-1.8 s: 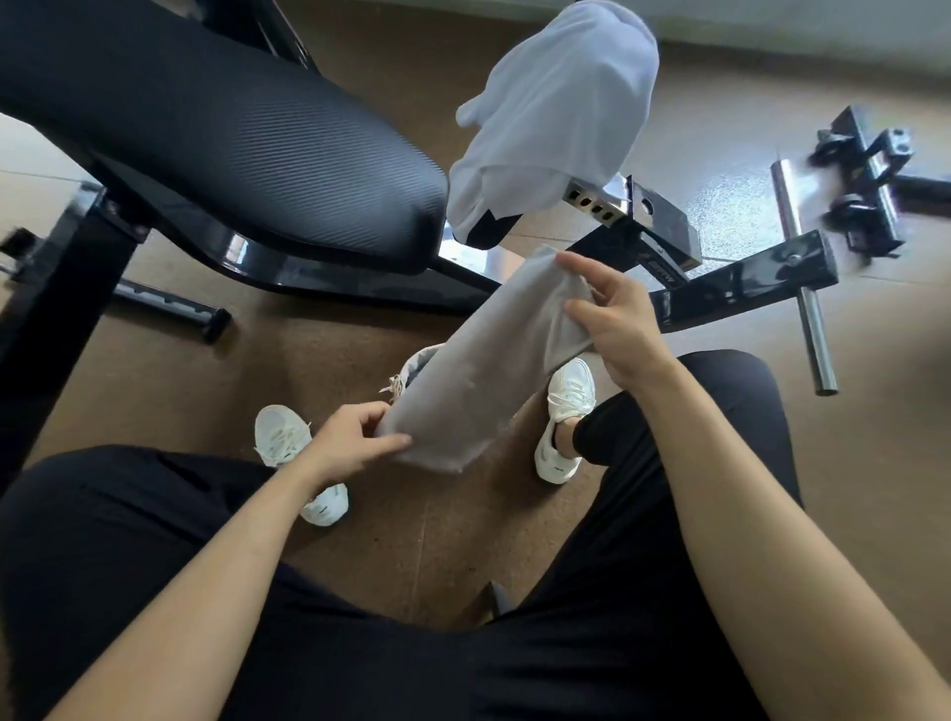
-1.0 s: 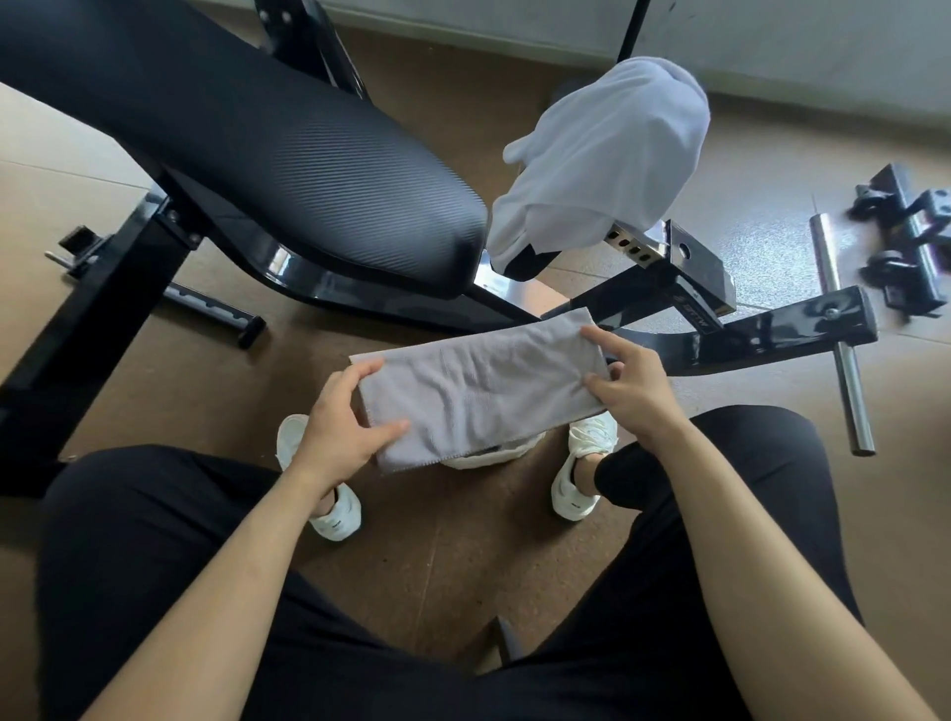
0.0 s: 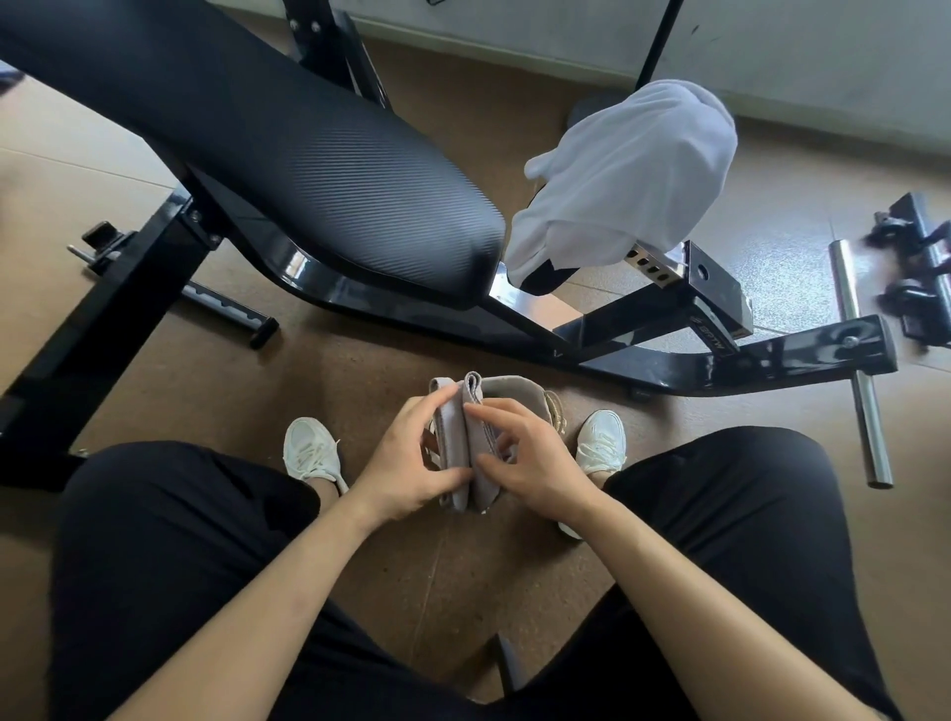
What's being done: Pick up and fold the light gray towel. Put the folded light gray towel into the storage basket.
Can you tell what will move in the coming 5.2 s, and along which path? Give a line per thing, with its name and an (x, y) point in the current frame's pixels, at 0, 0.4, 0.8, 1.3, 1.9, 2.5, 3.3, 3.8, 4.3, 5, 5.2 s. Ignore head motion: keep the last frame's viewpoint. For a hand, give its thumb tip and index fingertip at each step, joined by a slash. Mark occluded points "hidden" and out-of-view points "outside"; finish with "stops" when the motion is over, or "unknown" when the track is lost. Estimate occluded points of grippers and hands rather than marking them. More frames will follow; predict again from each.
light gray towel: (465, 443) (465, 439) (472, 431) (477, 414) (484, 425) (466, 429) (471, 434) (473, 466) (495, 427) (512, 415) (513, 417)
left hand: (472, 473)/(454, 387) (449, 447)/(441, 376) (450, 449)/(466, 389) (432, 398)/(414, 362) (456, 452)/(460, 390) (474, 475)/(451, 374) (459, 440)/(460, 385) (484, 485)/(473, 414) (497, 438)/(484, 398) (483, 440)/(495, 415) (481, 448)/(493, 423)
right hand: (479, 455)/(465, 402) (468, 445)/(478, 372) (467, 448)/(460, 384) (519, 411)/(505, 360) (534, 420)/(519, 371) (491, 456)/(484, 390) (485, 447)/(485, 371) (485, 478)/(480, 421) (508, 440)/(499, 396) (527, 425)/(522, 394) (523, 437)/(514, 411)

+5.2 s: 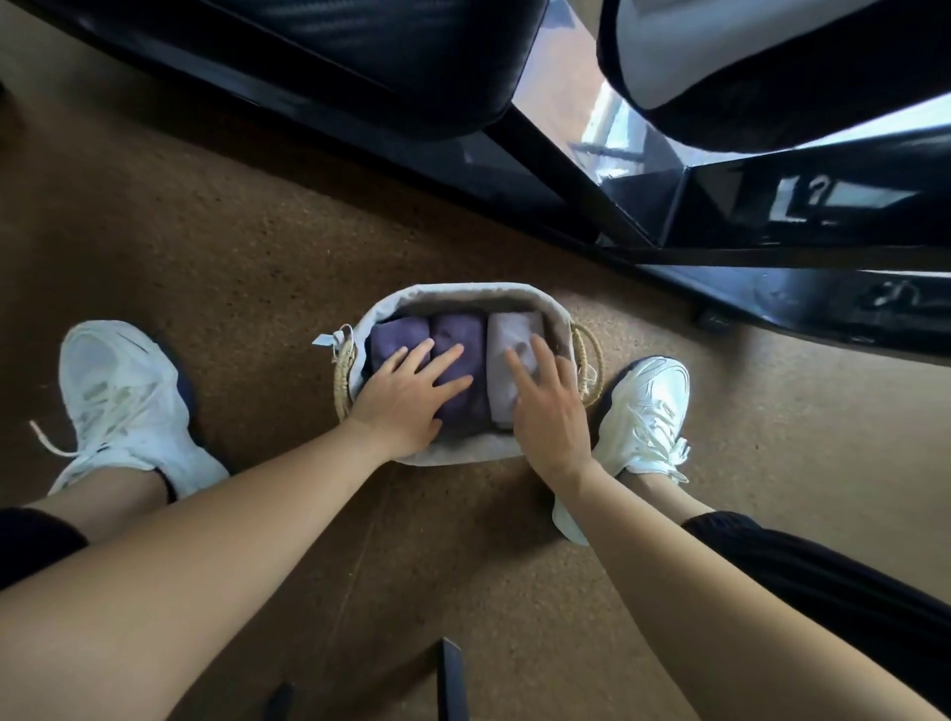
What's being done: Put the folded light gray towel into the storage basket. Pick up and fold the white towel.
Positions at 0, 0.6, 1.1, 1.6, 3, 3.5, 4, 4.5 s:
light gray towel: (511, 364) (516, 350) (521, 343) (532, 374) stops
left hand: (447, 414)/(474, 367) (443, 405)/(470, 367) (451, 427)/(469, 375) (426, 442)/(431, 392) unknown
right hand: (522, 402)/(514, 353) (474, 400)/(506, 352) (491, 374)/(509, 322) (512, 437)/(506, 402) unknown

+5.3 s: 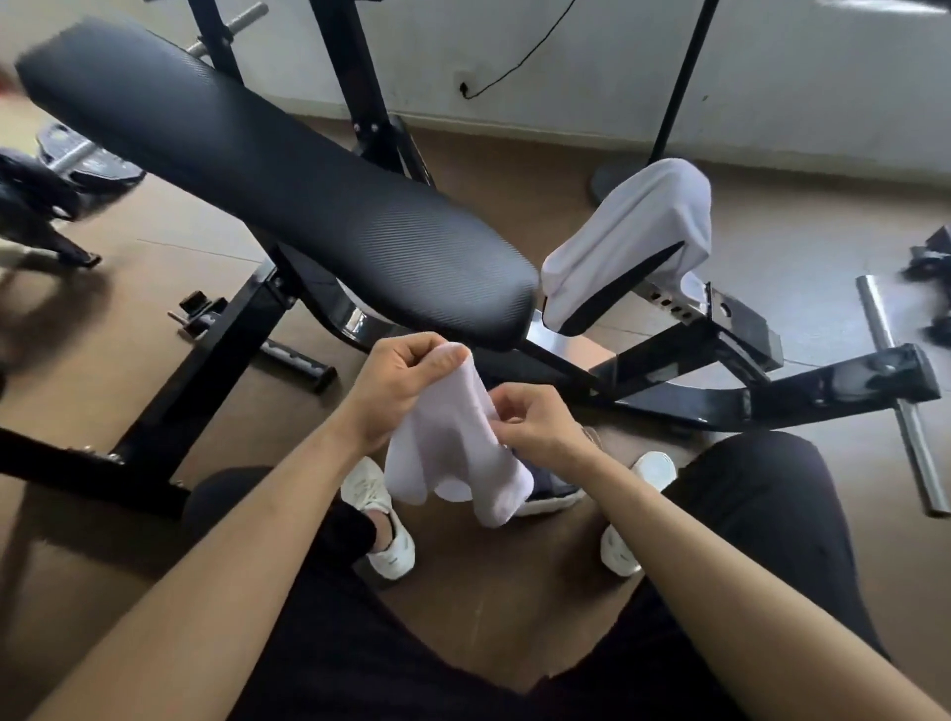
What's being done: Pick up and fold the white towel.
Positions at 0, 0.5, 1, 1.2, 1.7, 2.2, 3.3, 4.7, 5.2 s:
white towel: (450, 436) (474, 452) (490, 478) (509, 492) (512, 534) (488, 487) (490, 527) (491, 524) (500, 524)
left hand: (464, 347)/(463, 373) (404, 373)/(407, 401) (430, 441)/(433, 429) (472, 455)/(477, 438) (512, 494)/(508, 488) (456, 448)/(453, 445) (495, 476)/(502, 463) (494, 467)/(501, 452) (495, 470)/(496, 454)
right hand: (482, 427)/(480, 420) (578, 459)/(570, 456) (571, 453)/(570, 459) (546, 461)/(540, 456) (514, 496)/(520, 479) (540, 499)/(551, 498) (498, 482)/(497, 466) (506, 464)/(506, 453) (513, 471)/(493, 458)

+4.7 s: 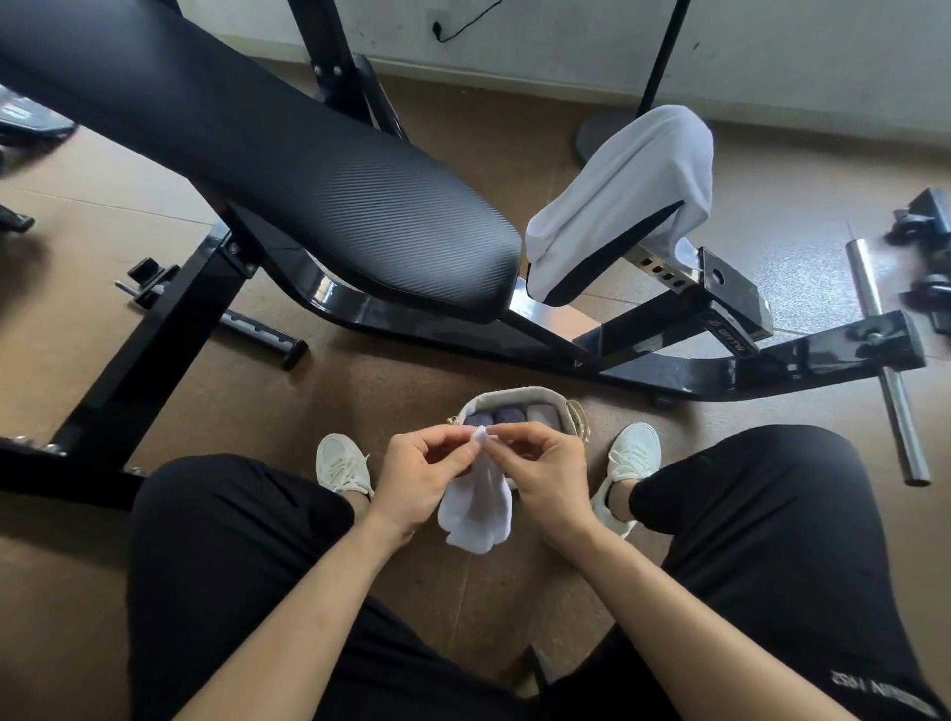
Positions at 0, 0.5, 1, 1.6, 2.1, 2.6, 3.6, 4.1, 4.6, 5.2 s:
white towel: (477, 494) (485, 491) (464, 474) (459, 477) (439, 438) (466, 445) (481, 434) (490, 433) (489, 439) (485, 441)
left hand: (476, 445)/(483, 428) (478, 448)/(479, 430) (451, 437)/(462, 430) (433, 429)/(442, 420) (345, 380)/(352, 373) (363, 395)/(372, 388) (406, 404)/(415, 396) (387, 402)/(393, 397) (411, 404)/(412, 401) (385, 408)/(385, 406)
right hand: (490, 440)/(489, 428) (497, 447)/(475, 435) (476, 458)/(475, 445) (459, 474)/(466, 461) (530, 466)/(523, 456) (571, 420)/(568, 424) (561, 418)/(566, 409) (583, 386)/(591, 394) (564, 392)/(562, 395) (587, 399)/(586, 404)

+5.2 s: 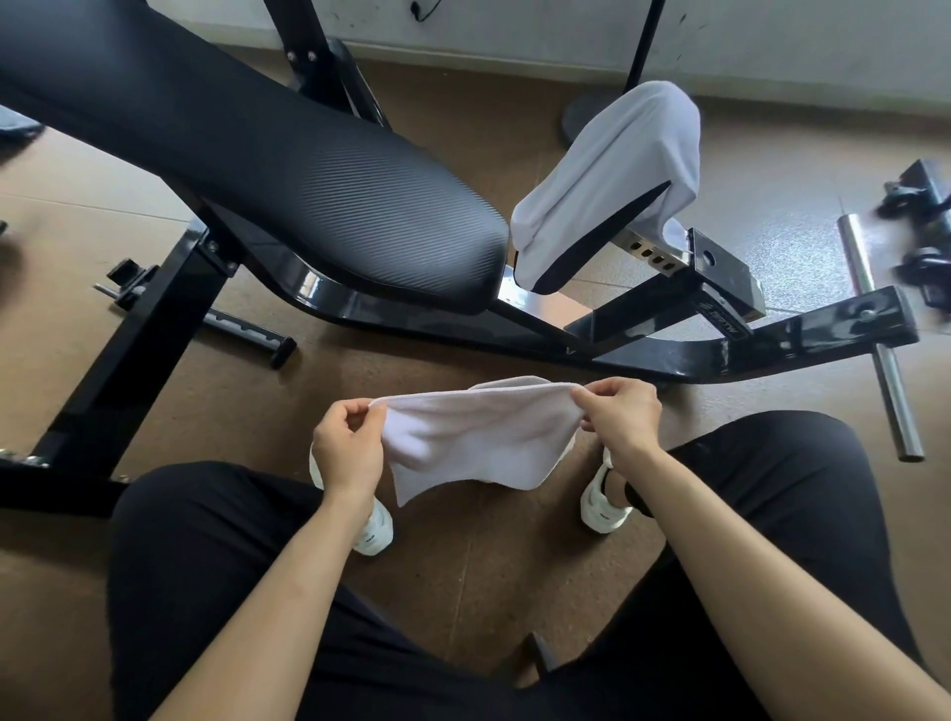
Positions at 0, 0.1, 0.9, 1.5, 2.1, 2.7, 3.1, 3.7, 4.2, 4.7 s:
white towel: (475, 437) (478, 438) (482, 451) (487, 452) (503, 456) (469, 462) (488, 469) (538, 438) (534, 421) (521, 423)
left hand: (372, 407)/(372, 405) (382, 411)/(382, 411) (480, 432)/(480, 416) (459, 435)/(471, 412) (456, 447)/(456, 429) (452, 419)/(456, 409) (462, 418)/(469, 410) (477, 485)/(473, 461) (436, 424)/(434, 418) (450, 455)/(430, 397)
right hand: (579, 390)/(578, 395) (564, 400)/(566, 407) (492, 425)/(490, 418) (500, 424)/(501, 414) (540, 412)/(539, 403) (497, 445)/(487, 419) (512, 444)/(469, 427) (607, 395)/(595, 345) (636, 386)/(632, 341) (611, 401)/(609, 353)

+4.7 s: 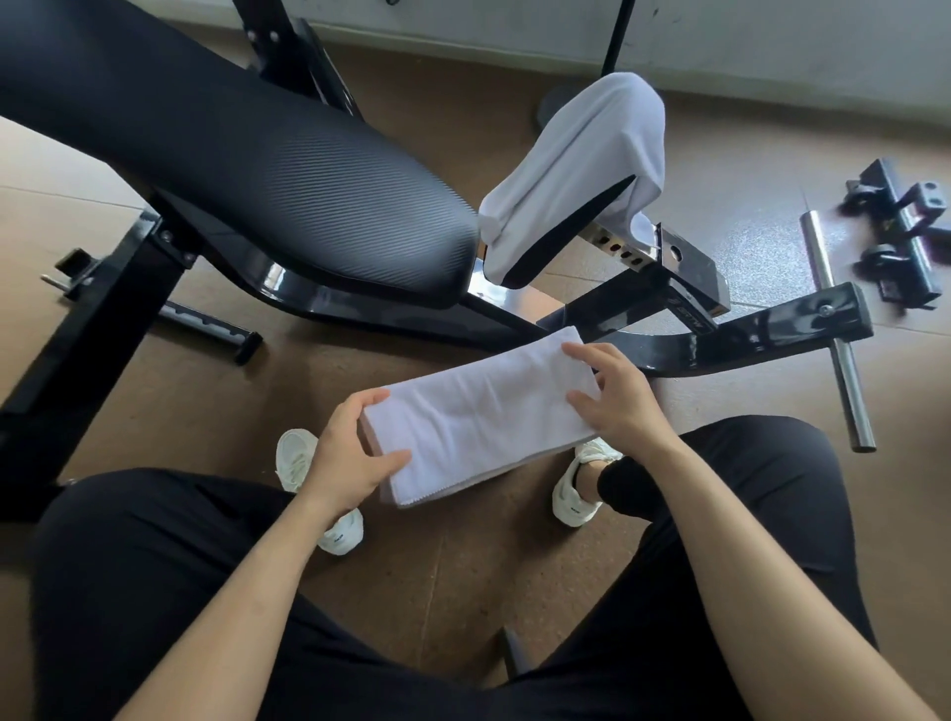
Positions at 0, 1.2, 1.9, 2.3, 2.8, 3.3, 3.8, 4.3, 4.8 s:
white towel: (480, 416) (453, 430) (442, 482) (447, 481) (444, 442) (441, 436) (439, 445) (444, 436) (447, 468)
left hand: (408, 452)/(386, 393) (434, 449)/(434, 385) (425, 425)/(436, 412) (429, 443)/(410, 463) (419, 432)/(375, 381) (449, 474)/(416, 392) (446, 471)/(418, 380) (436, 437)/(431, 403) (439, 464)/(437, 417)
right hand: (569, 391)/(567, 343) (447, 452)/(452, 377) (471, 476)/(425, 455) (488, 469)/(438, 414) (478, 455)/(478, 371) (480, 453)/(467, 371) (463, 468)/(442, 392) (451, 443)/(456, 382) (454, 481)/(446, 408)

